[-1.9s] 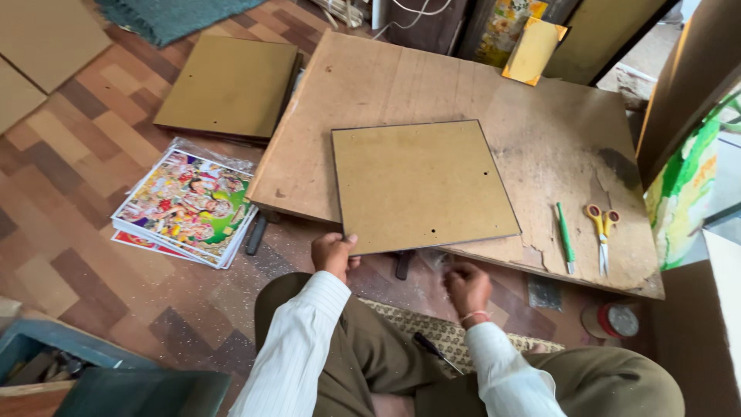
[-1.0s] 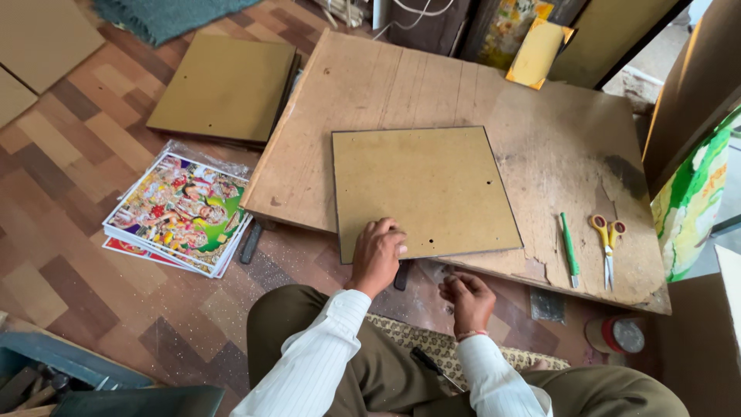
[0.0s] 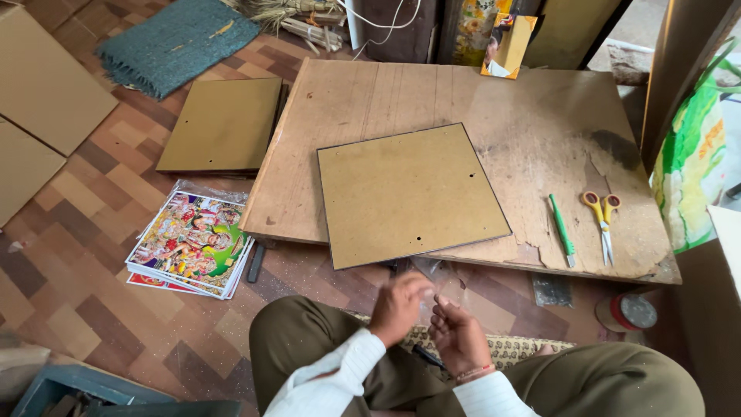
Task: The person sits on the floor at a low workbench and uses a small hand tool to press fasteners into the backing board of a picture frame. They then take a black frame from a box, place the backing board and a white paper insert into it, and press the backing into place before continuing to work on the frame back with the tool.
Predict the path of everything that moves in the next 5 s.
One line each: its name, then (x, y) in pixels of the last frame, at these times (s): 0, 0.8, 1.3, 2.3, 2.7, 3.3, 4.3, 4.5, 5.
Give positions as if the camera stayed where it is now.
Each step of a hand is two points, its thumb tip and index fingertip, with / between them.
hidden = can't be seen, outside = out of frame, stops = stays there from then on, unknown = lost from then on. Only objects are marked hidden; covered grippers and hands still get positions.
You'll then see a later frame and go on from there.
small black-handled screwdriver: (428, 357) (421, 354) (435, 326) (400, 227) (400, 227) (406, 229) stops
left hand: (419, 289)/(427, 285) (400, 241)/(405, 240) (408, 243)/(406, 239) (416, 246)/(416, 244) (417, 246)/(418, 244) (417, 244)/(419, 244) stops
right hand: (443, 298)/(439, 299) (425, 361)/(423, 348) (432, 335)/(436, 311) (425, 223)/(420, 203) (428, 223)/(422, 203) (422, 227)/(432, 203) (421, 228)/(434, 215) (424, 234)/(428, 205) (422, 231)/(429, 202)

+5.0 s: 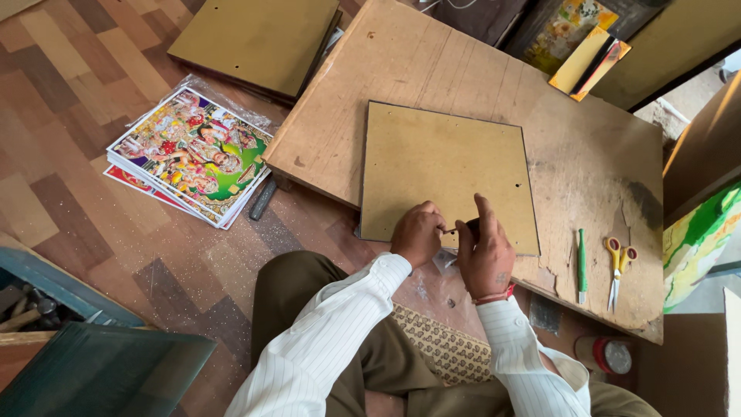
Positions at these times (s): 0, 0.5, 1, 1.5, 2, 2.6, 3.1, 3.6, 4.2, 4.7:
small black-handled screwdriver: (468, 227) (464, 224) (463, 223) (464, 217) (462, 214) (458, 210) (455, 210) (447, 210) (457, 209) (458, 211)
left hand: (438, 227)/(442, 233) (440, 230)/(442, 234) (443, 230)/(446, 228) (453, 228)/(454, 226) (455, 227)/(453, 224) (455, 225)/(452, 221) (454, 226)/(450, 220) (451, 227)/(445, 223) (454, 223)/(452, 219) (449, 225)/(452, 223)
right hand: (460, 224)/(480, 197) (452, 216)/(470, 204) (449, 217)/(466, 218) (463, 215)/(466, 205) (466, 215)/(464, 198) (462, 210)/(457, 188) (460, 210)/(452, 186) (450, 214)/(439, 191) (460, 209)/(455, 195) (447, 211)/(459, 209)

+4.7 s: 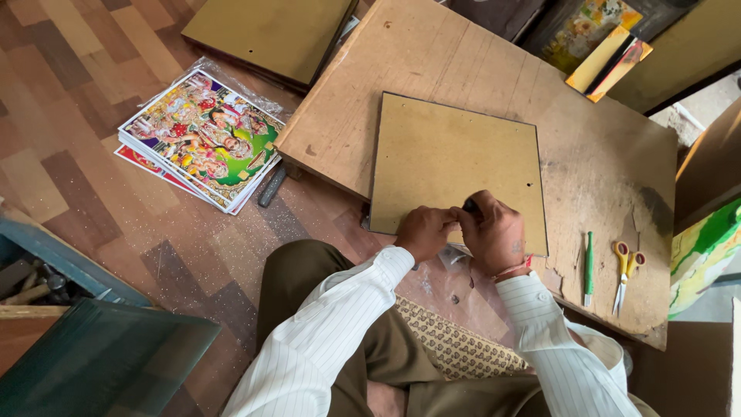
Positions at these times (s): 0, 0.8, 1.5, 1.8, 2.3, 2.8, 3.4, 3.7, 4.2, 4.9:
right hand: (458, 208)/(469, 206) (473, 214)/(474, 200) (482, 212)/(477, 195) (475, 211)/(481, 208) (476, 213)/(479, 206) (482, 214)/(482, 196) (475, 214)/(473, 195) (475, 216)/(470, 195) (474, 212)/(477, 209) (470, 212)/(468, 203)

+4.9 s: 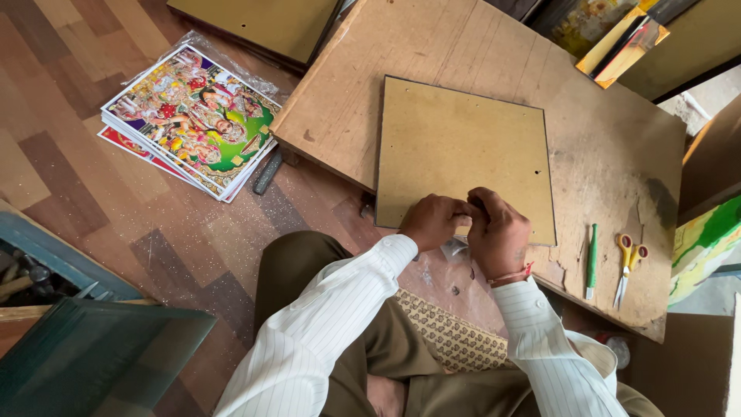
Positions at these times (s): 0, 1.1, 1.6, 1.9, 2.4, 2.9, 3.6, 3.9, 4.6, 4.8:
tan backing board with black frame edge: (465, 159) (465, 161) (464, 165) (458, 166) (454, 168) (455, 164) (456, 158) (457, 157) stops
small black-handled screwdriver: (476, 205) (504, 249) (438, 349) stops
left hand: (470, 217)/(473, 214) (458, 230)/(460, 226) (455, 227)/(451, 223) (368, 178)/(353, 178) (379, 194)/(378, 202) (417, 235)/(418, 244) (432, 234)/(436, 246) (444, 255)/(439, 263) (457, 242)/(460, 249) (464, 250)/(454, 264)
right hand: (477, 203)/(475, 194) (493, 251)/(500, 244) (445, 298)/(441, 290) (458, 251)/(458, 244) (460, 251)/(462, 244) (459, 247)/(462, 252) (477, 251)/(485, 241) (489, 258)/(486, 254) (482, 246)/(477, 240) (487, 247)/(485, 238)

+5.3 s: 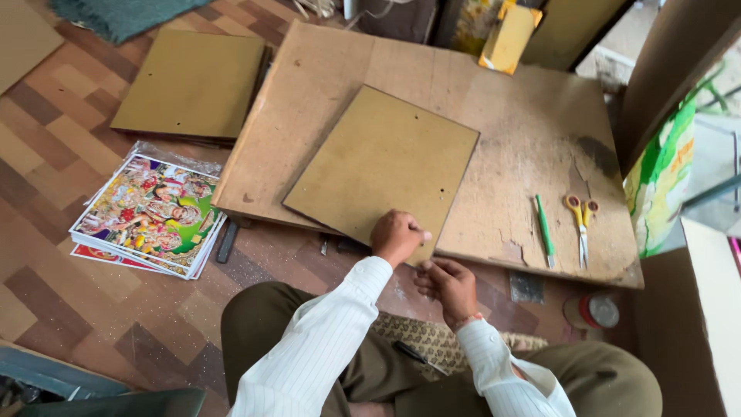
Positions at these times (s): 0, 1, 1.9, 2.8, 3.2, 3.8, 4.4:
small black-handled screwdriver: (418, 356) (418, 356) (465, 230) (444, 216) stops
left hand: (427, 238)/(415, 236) (413, 229)/(410, 226) stops
right hand: (430, 262)/(425, 264) (415, 290)/(412, 288) (467, 230)/(476, 204) (446, 219)/(455, 194) (445, 220)/(453, 197) (436, 217)/(448, 193) (442, 215)/(458, 197)

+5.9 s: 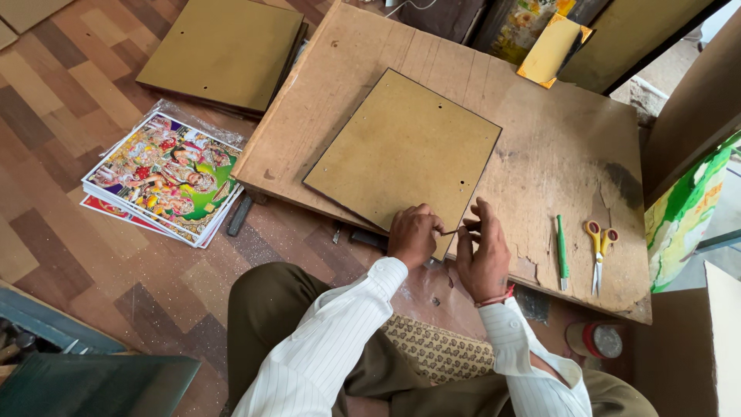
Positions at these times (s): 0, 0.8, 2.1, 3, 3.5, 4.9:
small black-handled screwdriver: (465, 228) (470, 230) (471, 219) (464, 218) (469, 222) (507, 264)
left hand: (433, 232)/(440, 235) (436, 231)/(441, 235) (449, 228)/(451, 229) (448, 229)/(446, 231) (454, 232)/(448, 231) (435, 251)/(437, 232)
right hand: (464, 226)/(482, 198) (462, 226)/(480, 218) (470, 218)/(475, 204) (467, 220)/(466, 198) (467, 221)/(469, 215) (517, 268)/(523, 261)

